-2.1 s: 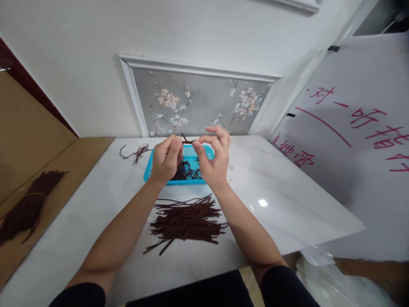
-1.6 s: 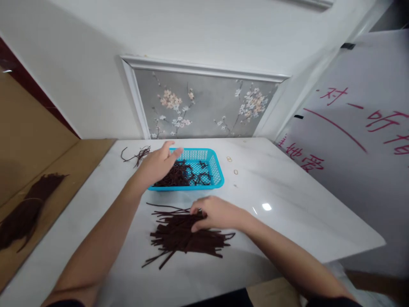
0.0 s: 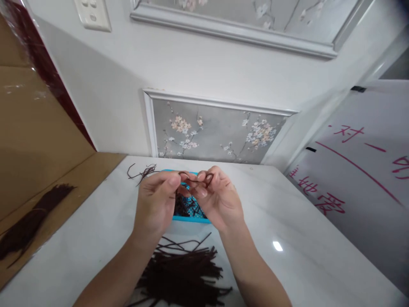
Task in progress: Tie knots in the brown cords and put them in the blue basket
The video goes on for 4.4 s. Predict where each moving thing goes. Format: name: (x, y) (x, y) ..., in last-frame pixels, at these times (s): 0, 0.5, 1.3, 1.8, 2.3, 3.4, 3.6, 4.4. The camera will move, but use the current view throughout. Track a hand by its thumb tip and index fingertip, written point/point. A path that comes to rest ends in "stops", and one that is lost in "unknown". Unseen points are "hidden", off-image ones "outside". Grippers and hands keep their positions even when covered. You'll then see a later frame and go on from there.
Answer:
brown cord: (194, 179) (192, 177) (190, 184) (188, 194) (180, 196) (188, 197) (188, 195) (189, 187)
left hand: (180, 175)/(183, 180) (184, 183)/(186, 176) (188, 187)/(185, 175) (179, 196)/(189, 200) (176, 195)/(176, 189) (183, 200)/(189, 201) (183, 198)/(187, 198) (185, 190)/(188, 191)
right hand: (214, 175)/(207, 181) (196, 182)/(197, 174) (187, 192)/(194, 186) (190, 195)/(193, 192) (180, 200)/(185, 195) (189, 201)/(194, 195) (189, 200)/(192, 194) (193, 191)/(194, 186)

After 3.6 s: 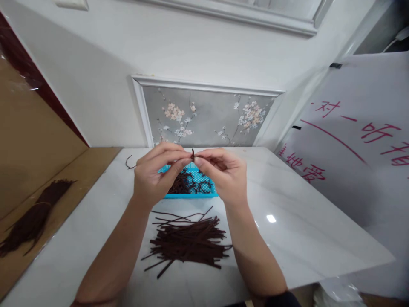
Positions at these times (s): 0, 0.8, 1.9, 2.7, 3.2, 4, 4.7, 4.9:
brown cord: (193, 156) (193, 153) (187, 152) (183, 152) hidden hidden hidden hidden
brown cord: hidden hidden hidden hidden hidden (191, 171) (183, 152) (192, 153)
brown cord: hidden hidden hidden hidden hidden (190, 169) (182, 154) (188, 165)
left hand: (189, 160)/(193, 159) (189, 156)/(191, 157) (188, 155)/(186, 161) (176, 147)/(178, 163) (165, 137)/(170, 135) (183, 166)/(178, 179) (196, 162)/(192, 157) (189, 159)/(186, 157)
right hand: (194, 160)/(197, 156) (197, 155)/(197, 151) (194, 157)/(191, 154) (188, 153)/(188, 153) (183, 233)/(181, 220) (200, 174)/(197, 175) (196, 167)/(197, 150) (213, 153)/(216, 146)

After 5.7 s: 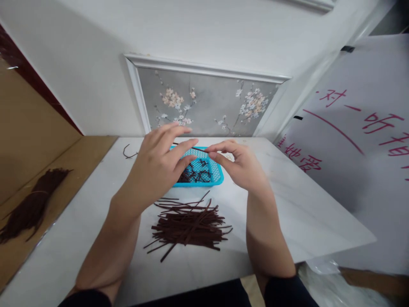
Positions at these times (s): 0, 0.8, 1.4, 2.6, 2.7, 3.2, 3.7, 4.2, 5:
brown cord: (198, 149) (202, 141) (198, 149) (200, 143) (199, 142) (200, 147) (200, 148) (204, 148) (202, 143)
left hand: (194, 155)/(198, 146) (189, 138)/(192, 139) (194, 142)/(187, 145) (201, 145)/(197, 135) (201, 144)/(196, 139) (198, 147)/(201, 145) (199, 142)/(200, 154) (200, 149)/(203, 146) (193, 148)/(196, 148)
right hand: (211, 153)/(206, 152) (215, 142)/(213, 148) (205, 144)/(205, 144) (200, 146)/(201, 143) (202, 144)/(202, 142) (202, 147)/(203, 145) (202, 150)/(204, 145) (206, 150)/(209, 145) (209, 142)/(211, 139)

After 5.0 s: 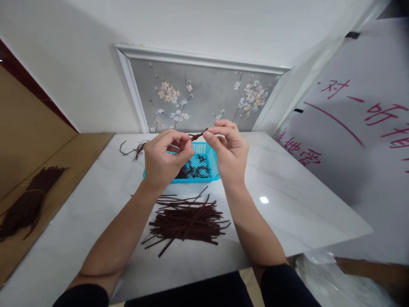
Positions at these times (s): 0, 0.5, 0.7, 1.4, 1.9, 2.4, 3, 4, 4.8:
brown cord: (196, 136) (195, 137) (193, 138) (191, 135) (190, 135) (188, 138) (184, 142) (195, 144) (196, 142)
left hand: (188, 142)/(191, 142) (191, 144)/(192, 144) (191, 142)/(190, 144) (187, 135)/(187, 148) (189, 139)/(191, 145) (185, 141)/(186, 135) (178, 133)/(180, 139) (196, 142)/(190, 139) (194, 142)/(191, 144)
right hand: (204, 135)/(205, 132) (198, 138)/(198, 136) (197, 137)/(194, 137) (194, 137)/(192, 141) (190, 137)/(189, 139) (193, 136)/(187, 136) (186, 143)/(185, 142) (200, 140)/(204, 118) (196, 147)/(197, 131)

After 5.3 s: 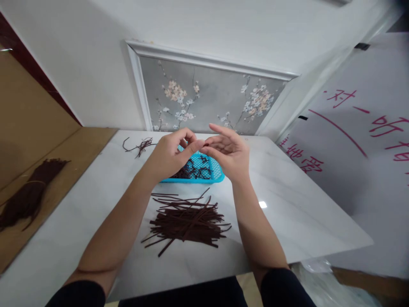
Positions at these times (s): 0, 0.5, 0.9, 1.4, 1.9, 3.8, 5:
brown cord: hidden hidden hidden hidden hidden (189, 207) (182, 200)
left hand: (202, 144)/(196, 148) (200, 137)/(196, 147) (208, 143)/(201, 147) (210, 147)/(202, 140) (208, 146)/(203, 142) (170, 246)/(175, 236) (171, 201)/(177, 201)
right hand: (202, 150)/(208, 126) (209, 142)/(213, 122) (209, 144)/(213, 125) (210, 141)/(216, 118) (215, 138)/(225, 118) (193, 207)/(189, 208) (191, 199)/(190, 202)

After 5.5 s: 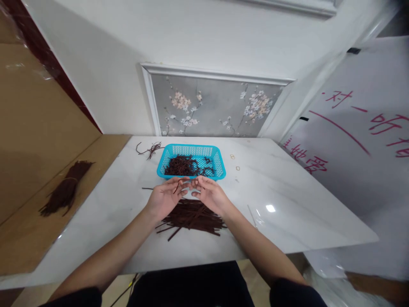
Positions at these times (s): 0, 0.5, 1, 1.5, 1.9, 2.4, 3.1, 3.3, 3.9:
left hand: (179, 184)/(181, 181) (179, 172)/(181, 174) (184, 179)/(181, 178) (184, 179)/(182, 178) (185, 180)/(181, 176) (189, 182)/(191, 179) (189, 187)/(189, 185) (188, 187)/(190, 186) (188, 180)/(188, 187)
right hand: (199, 180)/(199, 184) (199, 174)/(200, 174) (191, 181)/(191, 178) (189, 179)/(192, 177) (189, 179)/(192, 177) (189, 182)/(191, 178) (192, 181)/(192, 182) (191, 183)/(192, 183) (190, 185)/(192, 185)

